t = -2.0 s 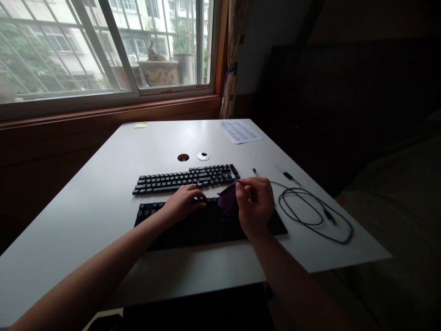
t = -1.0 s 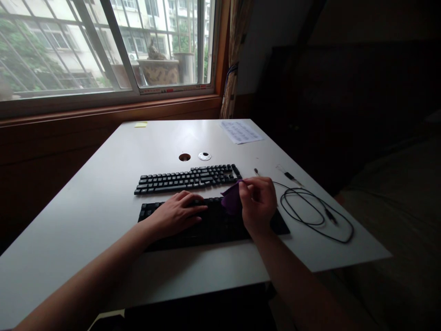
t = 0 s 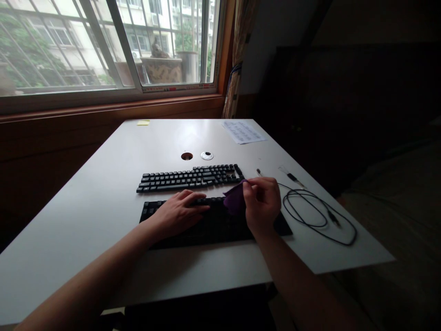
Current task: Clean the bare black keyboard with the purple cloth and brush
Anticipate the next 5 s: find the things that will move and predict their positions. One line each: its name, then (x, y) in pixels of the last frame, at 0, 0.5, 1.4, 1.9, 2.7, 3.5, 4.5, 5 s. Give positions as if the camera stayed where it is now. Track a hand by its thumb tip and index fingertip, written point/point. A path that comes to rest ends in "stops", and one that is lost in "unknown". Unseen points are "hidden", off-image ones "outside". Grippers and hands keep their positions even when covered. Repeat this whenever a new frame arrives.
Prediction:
purple cloth: (234, 200) (234, 199) (233, 199) (233, 200) (231, 200) (231, 200) (270, 188) (253, 184)
black keycap: hidden hidden hidden hidden (191, 168) (191, 166) (210, 199) (214, 206)
left hand: (200, 215)/(210, 209) (188, 215)/(198, 209) (197, 224)/(204, 215) (200, 216)/(209, 205) (194, 166)/(194, 168) (191, 165)/(193, 163) (208, 197)/(210, 196) (212, 210)/(213, 206)
right hand: (245, 184)/(247, 184) (244, 185)/(247, 184) (244, 185)/(245, 184) (244, 185)/(245, 184) (245, 186)/(246, 185) (244, 186)/(245, 185) (291, 170)/(293, 170) (259, 191)/(256, 186)

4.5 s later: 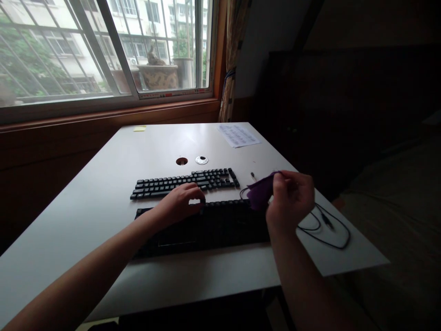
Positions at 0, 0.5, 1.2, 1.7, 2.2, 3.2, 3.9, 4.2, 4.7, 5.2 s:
purple cloth: (260, 193) (245, 188) stops
black keycap: (203, 204) (207, 211) (207, 212) hidden hidden hidden hidden hidden hidden hidden
left hand: (201, 203)/(203, 202) (206, 216)/(206, 212) (205, 218)/(206, 212) (201, 218)/(204, 208) (192, 216)/(197, 209) (190, 218)/(197, 209) (183, 210)/(188, 207) (176, 210)/(182, 206) (141, 219)/(150, 208) (135, 221)/(143, 209)
right hand: (279, 175)/(280, 175) (251, 195)/(248, 191) (211, 217)/(211, 213) (215, 212)/(213, 210) (212, 214)/(211, 211) (212, 214)/(210, 212) (207, 211)/(207, 204) (207, 212)/(207, 205) (217, 208)/(208, 204) (222, 223)/(210, 212)

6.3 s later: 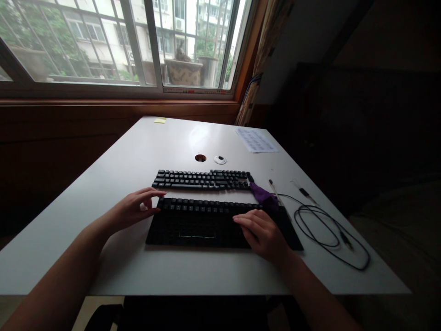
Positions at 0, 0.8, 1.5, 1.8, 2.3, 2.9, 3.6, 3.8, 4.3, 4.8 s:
right hand: (244, 228)/(234, 221) (264, 206)/(260, 203) (273, 206)/(265, 203) (267, 208)/(261, 203) (263, 209)/(258, 204) (262, 208)/(258, 203) (243, 211)/(235, 208) stops

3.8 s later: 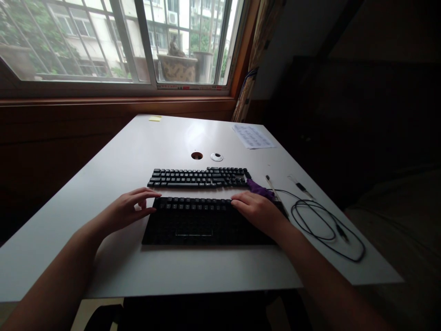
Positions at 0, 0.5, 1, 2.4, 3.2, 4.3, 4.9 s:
purple cloth: (260, 189) (260, 189) (260, 189) (260, 189) (260, 189) (281, 180) hidden
right hand: (239, 206)/(231, 205) (239, 206)/(232, 206) (239, 205)/(233, 207) (233, 220)/(222, 210) (230, 225)/(220, 214) (288, 182)/(289, 176) (260, 186)/(251, 180)

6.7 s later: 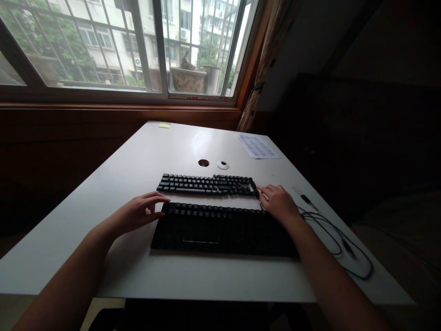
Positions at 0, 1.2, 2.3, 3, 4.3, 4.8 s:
black keycap: (216, 177) (214, 173) (220, 187) (235, 214) stops
right hand: (262, 194)/(257, 187) (218, 173)/(214, 172) (224, 190)/(221, 188) (239, 217)/(236, 216) stops

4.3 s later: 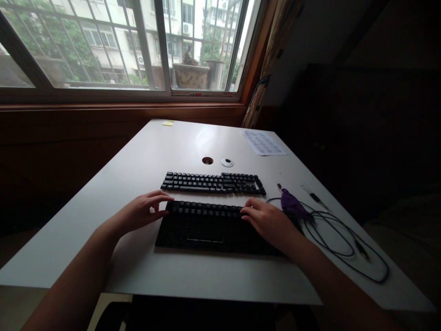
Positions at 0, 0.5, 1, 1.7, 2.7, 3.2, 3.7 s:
right hand: (246, 216)/(243, 216) (246, 215)/(244, 215) (245, 216)/(243, 215) (254, 219)/(246, 213) (238, 242)/(239, 219) (242, 239)/(242, 218) (241, 238)/(239, 218)

